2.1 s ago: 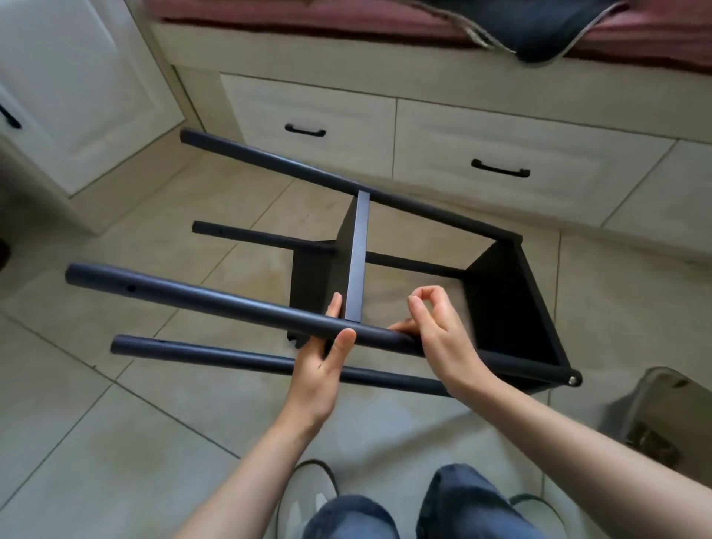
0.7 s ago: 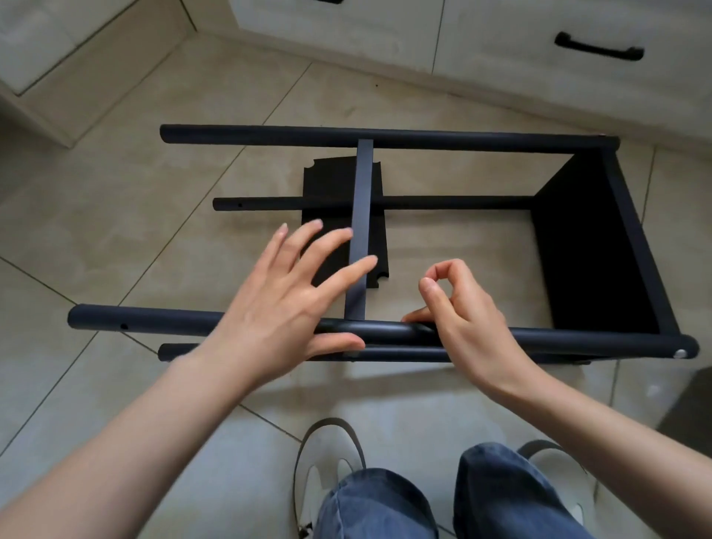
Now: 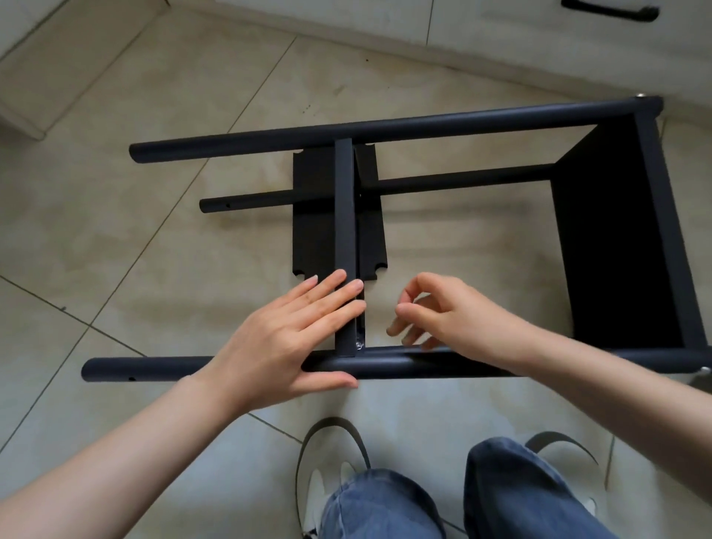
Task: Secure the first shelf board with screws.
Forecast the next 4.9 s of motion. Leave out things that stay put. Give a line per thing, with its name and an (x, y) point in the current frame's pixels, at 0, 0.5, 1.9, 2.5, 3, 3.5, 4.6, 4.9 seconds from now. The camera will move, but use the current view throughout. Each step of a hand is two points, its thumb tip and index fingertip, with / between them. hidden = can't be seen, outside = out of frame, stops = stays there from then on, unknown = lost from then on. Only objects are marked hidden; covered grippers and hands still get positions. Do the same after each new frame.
right hand: (392, 307)/(400, 315) (351, 343)/(359, 348) (347, 347)/(353, 354) (353, 345)/(360, 350) (350, 348)/(360, 355) (347, 347)/(351, 357) (350, 345)/(362, 354) (352, 341)/(360, 353)

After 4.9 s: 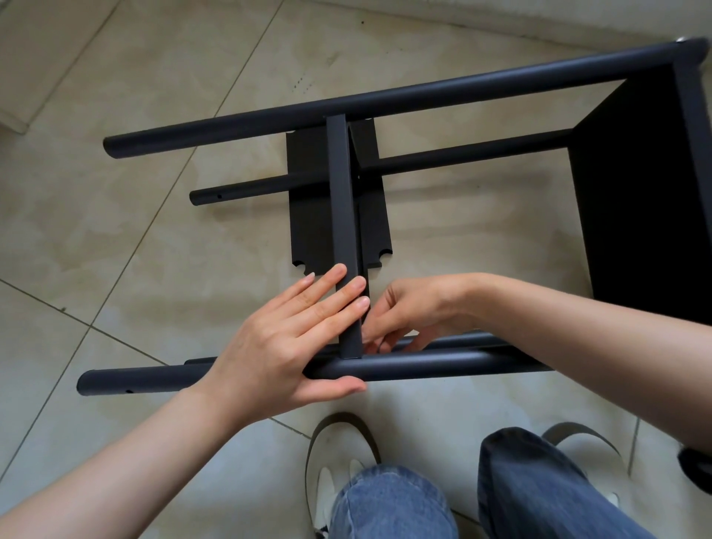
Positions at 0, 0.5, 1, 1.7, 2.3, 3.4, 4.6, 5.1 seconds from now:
black shelf rack: (344, 231) (344, 231) (344, 231) (346, 231) (348, 239) (361, 221) hidden outside
left hand: (368, 369)/(358, 290) (367, 370)/(358, 290) (368, 369)/(357, 291) (365, 374)/(358, 292) (361, 367)/(356, 298) (317, 304)/(326, 310) unknown
right hand: (355, 340)/(363, 353) (355, 343)/(364, 358) (358, 343)/(368, 354) (370, 338)/(367, 348) (427, 357)/(401, 332) (436, 326)/(409, 301) outside outside

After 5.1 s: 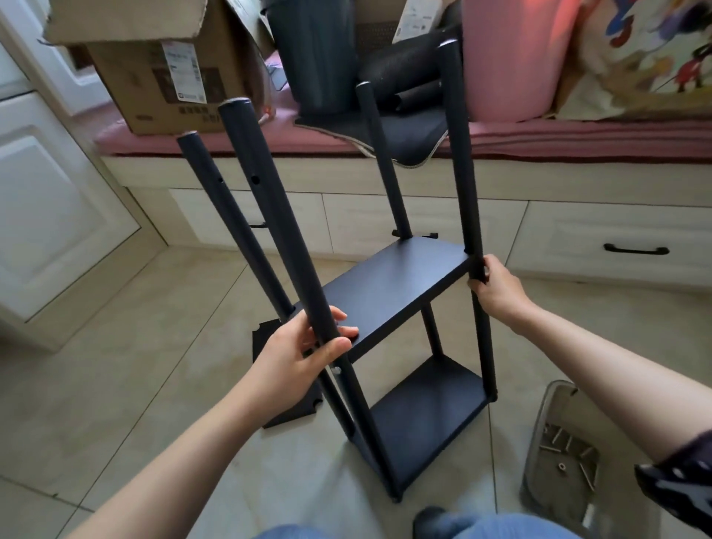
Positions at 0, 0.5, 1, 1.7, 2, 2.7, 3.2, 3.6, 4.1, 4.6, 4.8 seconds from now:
black shelf rack: (384, 289) (408, 282) (410, 309) (407, 307) (405, 311) (403, 313) (405, 314) (403, 314) (402, 312) (413, 313) (414, 313)
left hand: (343, 340)/(342, 321) (320, 295)/(319, 280) (307, 318)/(301, 307) (452, 374)/(480, 321) (480, 367)/(500, 323) (476, 363)/(495, 314) (500, 387)/(498, 321) (519, 390)/(494, 329) (514, 387)/(489, 336) stops
right hand: (473, 279)/(472, 268) (501, 319)/(503, 301) (502, 398)/(505, 374) (505, 401)/(499, 384) (506, 402)/(499, 376) (498, 396)/(491, 381) (490, 401)/(493, 388) (505, 427)/(506, 390) (563, 457)/(562, 443) (539, 448)/(539, 443) (543, 446)/(537, 443)

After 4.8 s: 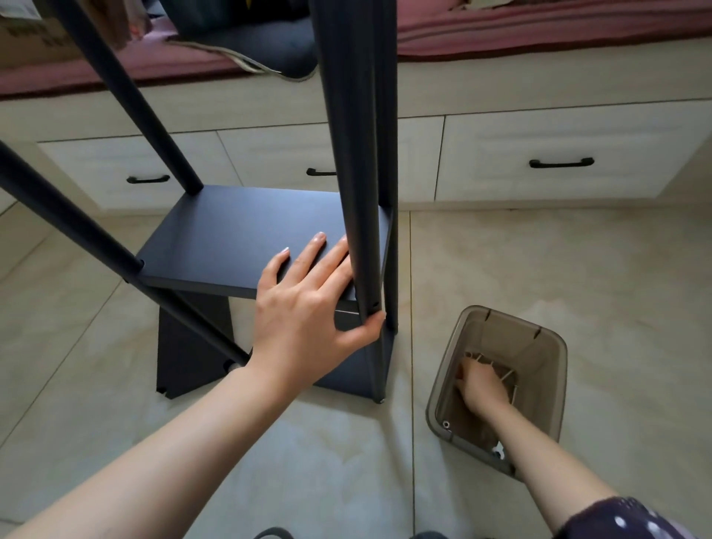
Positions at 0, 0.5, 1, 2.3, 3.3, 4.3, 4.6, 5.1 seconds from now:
black shelf rack: (267, 238) (255, 240) (253, 238) (248, 242) (244, 245) (244, 248) (245, 249) (229, 241)
long silver screw: hidden (471, 365) (390, 318) (373, 311) (369, 312) (376, 311) (378, 312) (358, 332)
left hand: (375, 304)/(356, 253) (378, 310)/(358, 249) (380, 309)/(356, 244) (340, 328)/(333, 339) (344, 305)/(361, 302) (340, 301)/(358, 302) (341, 300)/(358, 296) (327, 289)/(341, 282)
right hand: (460, 376)/(457, 373) (478, 373)/(476, 365) (404, 335)/(395, 319) (372, 316)/(376, 307) (374, 319)/(354, 273) (382, 317)/(353, 276) (385, 321)/(357, 277) (364, 342)/(339, 301)

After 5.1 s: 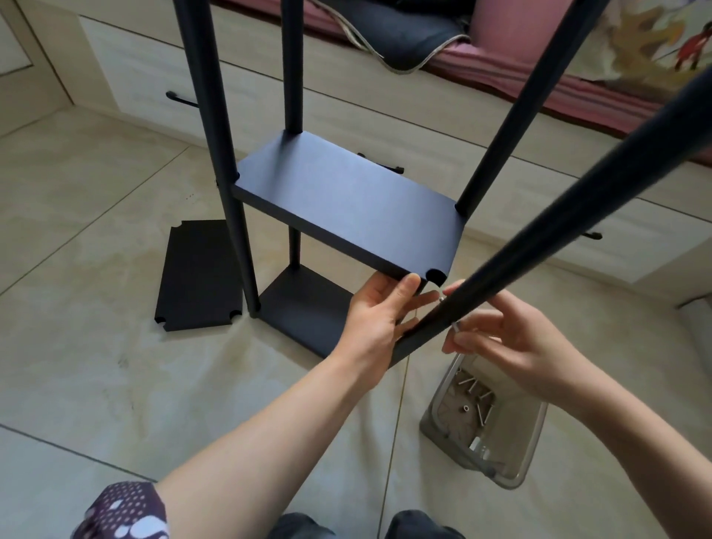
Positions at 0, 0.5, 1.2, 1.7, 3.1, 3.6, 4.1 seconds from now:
long silver screw: (454, 325) (433, 284) stops
right hand: (455, 334)/(443, 293) (440, 320)/(435, 281) (439, 310)/(431, 285) (436, 313)/(431, 290) (440, 317)/(437, 294) (435, 309)/(445, 296) (436, 310)/(431, 285)

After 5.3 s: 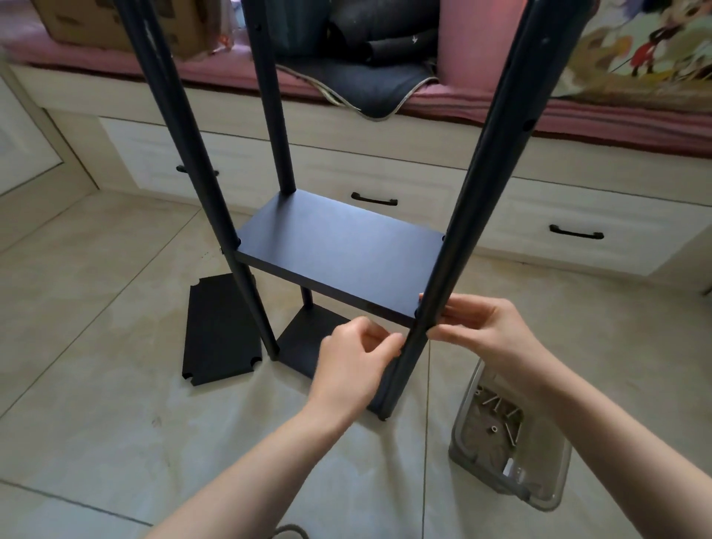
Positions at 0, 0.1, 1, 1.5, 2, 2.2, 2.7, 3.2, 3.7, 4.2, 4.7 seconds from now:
black shelf rack: (339, 253) (339, 254) (344, 248) (358, 246) (364, 246) (368, 248) (380, 251) (384, 254) (374, 251) (375, 250) (357, 240)
left hand: (403, 329)/(394, 333) (398, 331)/(381, 322) (435, 331)/(434, 275) (434, 331)/(424, 273) (436, 326)/(422, 275) (438, 327)/(421, 277) (436, 325)/(425, 276) (440, 323)/(427, 275) (441, 326)/(426, 278) (446, 330)/(428, 277) (448, 302)/(428, 256)
right hand: (430, 335)/(421, 298) (428, 336)/(421, 298) (430, 269)/(407, 288) (435, 278)/(417, 282) (493, 338)/(477, 341) (504, 393)/(495, 399) (503, 425)/(495, 419) (498, 420)/(491, 417) (496, 402)/(492, 390) (429, 322)/(417, 331) (436, 296)/(422, 311)

